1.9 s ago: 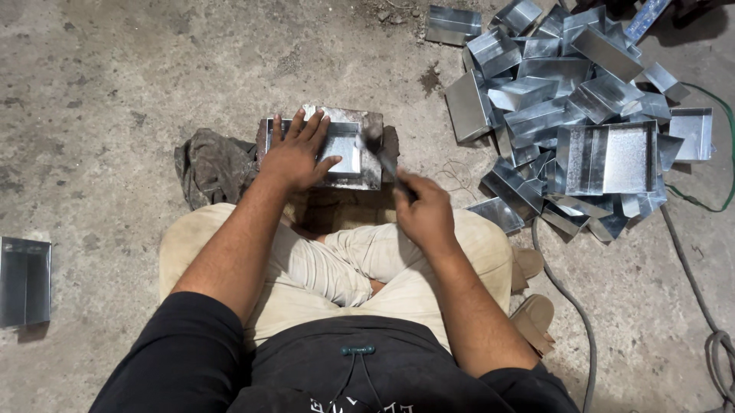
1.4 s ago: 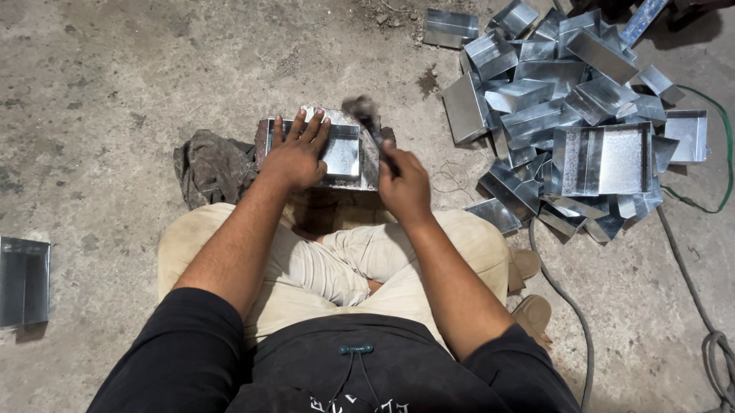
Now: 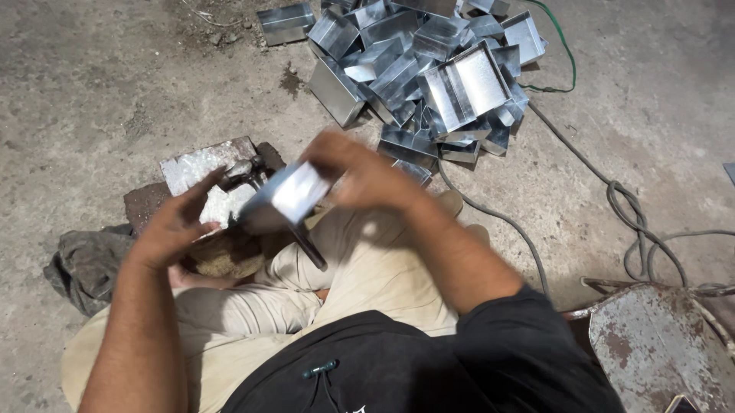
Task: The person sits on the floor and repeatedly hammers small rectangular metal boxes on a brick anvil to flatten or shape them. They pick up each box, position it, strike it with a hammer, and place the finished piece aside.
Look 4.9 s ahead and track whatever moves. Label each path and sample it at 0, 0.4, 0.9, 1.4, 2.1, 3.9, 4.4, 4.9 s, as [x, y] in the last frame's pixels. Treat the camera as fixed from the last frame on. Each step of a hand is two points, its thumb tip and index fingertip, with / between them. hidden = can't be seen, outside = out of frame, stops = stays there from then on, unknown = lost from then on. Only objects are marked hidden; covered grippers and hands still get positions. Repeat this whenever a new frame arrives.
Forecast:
rectangular sheet-metal box: [281, 201] [426, 17] [473, 21] stops
left hand: [218, 229]/[219, 172] [151, 191]/[138, 168] [3, 318]/outside [68, 342]/[36, 344] outside unknown
right hand: [321, 198]/[303, 163] [358, 115]/[389, 44] [282, 231]/[279, 186] [214, 259]/[190, 214] [228, 246]/[209, 202] [248, 230]/[233, 190] [248, 236]/[236, 201] [252, 227]/[240, 194]

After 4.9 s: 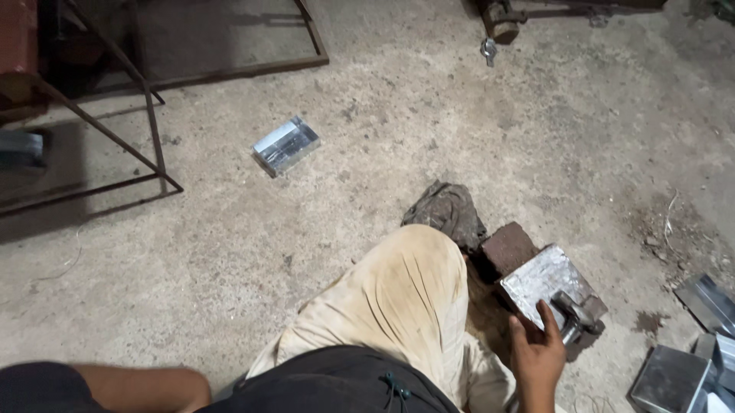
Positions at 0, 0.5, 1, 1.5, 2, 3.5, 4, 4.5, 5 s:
ball-peen hammer: [571, 328] [571, 328] [571, 328] [571, 328] [577, 379] [688, 370] [633, 353] [652, 370] [642, 377]
rectangular sheet-metal box: [286, 146] [293, 135] [292, 167] [354, 182] [566, 271] [590, 276] [592, 280] [573, 280] [551, 287]
left hand: [239, 362]/[240, 360] [302, 173]/[292, 145] [300, 200]/[300, 198] [357, 190]/[352, 192] [494, 230]/[492, 229] [522, 296]/[562, 250] [518, 288]/[552, 241] [504, 275]/[536, 225] [528, 250]/[522, 233]
right hand: [514, 317]/[540, 299] [515, 312]/[535, 296] [514, 303]/[532, 287] [564, 322]/[583, 314] [530, 373]/[559, 375] [596, 400]/[632, 390] [569, 384]/[592, 360] [569, 383]/[591, 356] [563, 381]/[587, 358]

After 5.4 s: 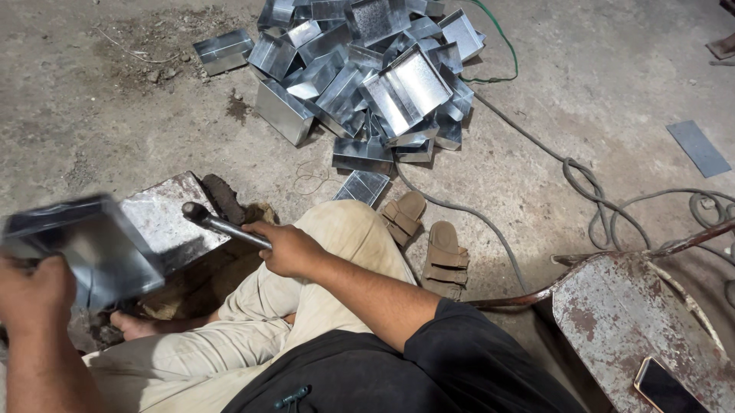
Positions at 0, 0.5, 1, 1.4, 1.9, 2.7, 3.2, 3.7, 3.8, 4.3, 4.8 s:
ball-peen hammer: [227, 227] [244, 212] [259, 205] [197, 108] [72, 172] [239, 166] [201, 199] [235, 214] [235, 217] [238, 216] [237, 141]
rectangular sheet-metal box: [86, 252] [155, 229] [180, 223] [181, 216] [186, 209] [125, 240] [122, 237] [141, 245] [134, 246] [135, 246] [142, 272]
left hand: [59, 259]/[59, 254] [131, 228]/[135, 228] [163, 231]/[148, 234] [157, 229]/[140, 212] [165, 226]/[137, 207] [131, 229]/[141, 220] [132, 229]/[144, 221] [132, 231]/[121, 212] [144, 230]/[118, 210] [173, 271]/[112, 208] [142, 250]/[101, 241]
right hand: [263, 257]/[244, 227] [265, 245]/[261, 215] [275, 235]/[270, 205] [254, 190]/[243, 156] [166, 217]/[129, 182] [245, 198]/[253, 159] [217, 219]/[206, 193] [246, 228]/[236, 204] [248, 230]/[237, 206] [249, 230]/[237, 205] [243, 187]/[243, 169]

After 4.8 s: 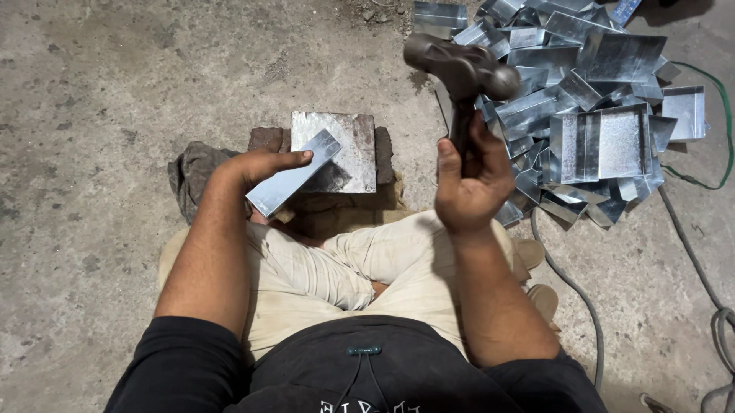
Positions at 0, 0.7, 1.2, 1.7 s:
ball-peen hammer: [462, 109] [454, 117] [394, 147] [389, 156]
rectangular sheet-metal box: [294, 176] [320, 124] stops
left hand: [310, 159]/[276, 134] [336, 171]/[292, 95] stops
right hand: [439, 151]/[450, 136] [450, 156]/[459, 131] [400, 175]/[403, 149] [395, 184]/[399, 159]

